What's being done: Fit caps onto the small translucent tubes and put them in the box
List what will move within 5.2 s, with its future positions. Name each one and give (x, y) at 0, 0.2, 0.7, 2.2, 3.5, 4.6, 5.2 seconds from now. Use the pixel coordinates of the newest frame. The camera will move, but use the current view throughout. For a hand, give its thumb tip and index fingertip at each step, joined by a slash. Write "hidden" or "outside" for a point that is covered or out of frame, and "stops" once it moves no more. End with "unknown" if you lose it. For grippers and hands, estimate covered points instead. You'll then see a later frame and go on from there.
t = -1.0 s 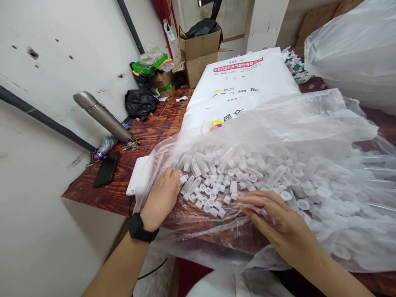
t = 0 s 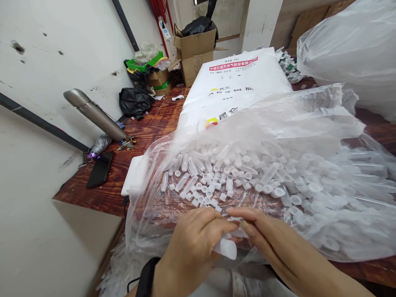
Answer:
bunch of translucent tubes: (226, 247) (222, 243) (189, 189) (221, 248) (183, 176) (198, 228) (163, 259)
small translucent tube: hidden hidden hidden hidden hidden (224, 220) (189, 251)
left hand: (233, 236)/(233, 228) (234, 235)/(229, 226) (192, 191)/(191, 187) (226, 234)/(231, 227) (193, 176)/(190, 170) (226, 218)/(222, 215) (185, 243)/(178, 237)
right hand: (246, 230)/(229, 213) (241, 234)/(226, 216) (230, 203)/(219, 191) (248, 231)/(230, 213) (246, 203)/(231, 189) (246, 224)/(232, 203) (234, 268)/(220, 229)

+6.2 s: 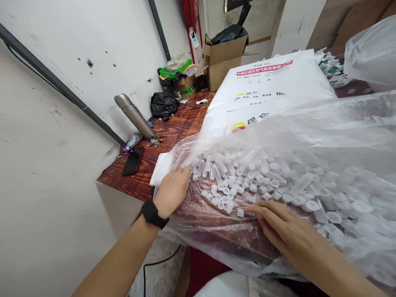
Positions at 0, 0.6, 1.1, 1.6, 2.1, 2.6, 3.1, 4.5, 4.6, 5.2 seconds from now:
small translucent tube: hidden (239, 210) (245, 212) (247, 220) (256, 226) (221, 200) hidden (244, 223) (250, 228) (260, 225)
small translucent tube: hidden hidden hidden hidden hidden hidden hidden (266, 222) (269, 227) (275, 221)
small translucent cap: hidden (267, 218) (265, 217) (269, 229) (276, 236) (233, 207) hidden hidden hidden hidden
left hand: (187, 177)/(193, 174) (242, 205)/(236, 196) (245, 209)/(237, 202) (249, 216)/(243, 212) (255, 221)/(249, 215) (220, 191)/(222, 189) (220, 177)/(222, 182) (269, 218)/(261, 213) (267, 219)/(257, 210) (281, 215)/(275, 210)
right hand: (264, 219)/(244, 208) (268, 222)/(264, 212) (264, 221)/(258, 209) (269, 234)/(265, 229) (279, 223)/(257, 207) (265, 215)/(252, 197) (267, 205)/(254, 196) (290, 232)/(276, 208) (296, 232)/(275, 209) (302, 223)/(272, 214)

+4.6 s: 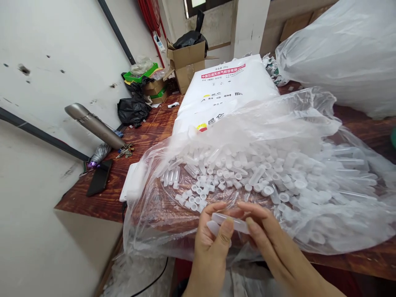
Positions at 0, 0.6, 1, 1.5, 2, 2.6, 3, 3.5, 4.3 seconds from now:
small translucent tube: (214, 229) (223, 222) hidden hidden hidden hidden hidden hidden hidden
small translucent tube: (230, 223) (236, 216) hidden hidden hidden hidden hidden hidden hidden
bunch of translucent tubes: hidden hidden (184, 193) (176, 171) (202, 203) (204, 226) (196, 228) (191, 221) (188, 181)
small translucent tube: hidden hidden hidden hidden (213, 198) (221, 218) (212, 222) (208, 215) hidden
left hand: (226, 216)/(222, 208) (238, 209)/(237, 205) (192, 178)/(189, 179) (180, 174)/(177, 175) (220, 198)/(215, 191) (213, 213)/(212, 211) (205, 221)/(208, 214) (204, 211)/(205, 210) (185, 183)/(192, 180)
right hand: (250, 222)/(235, 204) (256, 212)/(236, 208) (261, 199)/(251, 182) (248, 200)/(234, 190) (242, 199)/(231, 190) unknown

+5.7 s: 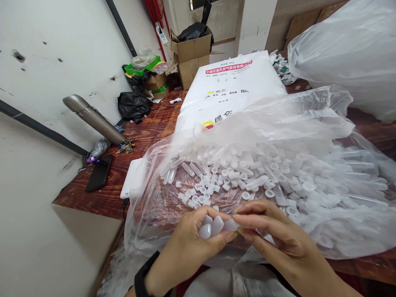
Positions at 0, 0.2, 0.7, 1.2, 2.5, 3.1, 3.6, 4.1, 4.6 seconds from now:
bunch of translucent tubes: (210, 227) (215, 236) (221, 241) (219, 241) (208, 220) (226, 258) (230, 282) outside outside
small translucent cap: hidden hidden hidden hidden (241, 215) (245, 235) (249, 256) (249, 285) outside
left hand: (234, 232)/(227, 228) (228, 236)/(228, 228) (231, 236)/(231, 231) (232, 238)/(231, 236) (220, 221)/(223, 212) (226, 233)/(232, 232) (225, 255)/(235, 248) (226, 284)/(234, 279) outside
right hand: (246, 230)/(232, 224) (247, 233)/(235, 233) (243, 234)/(228, 217) (242, 235)/(228, 219) (242, 221)/(229, 208) (246, 233)/(229, 220) (248, 259)/(242, 244) outside/(234, 266) outside/(235, 272)

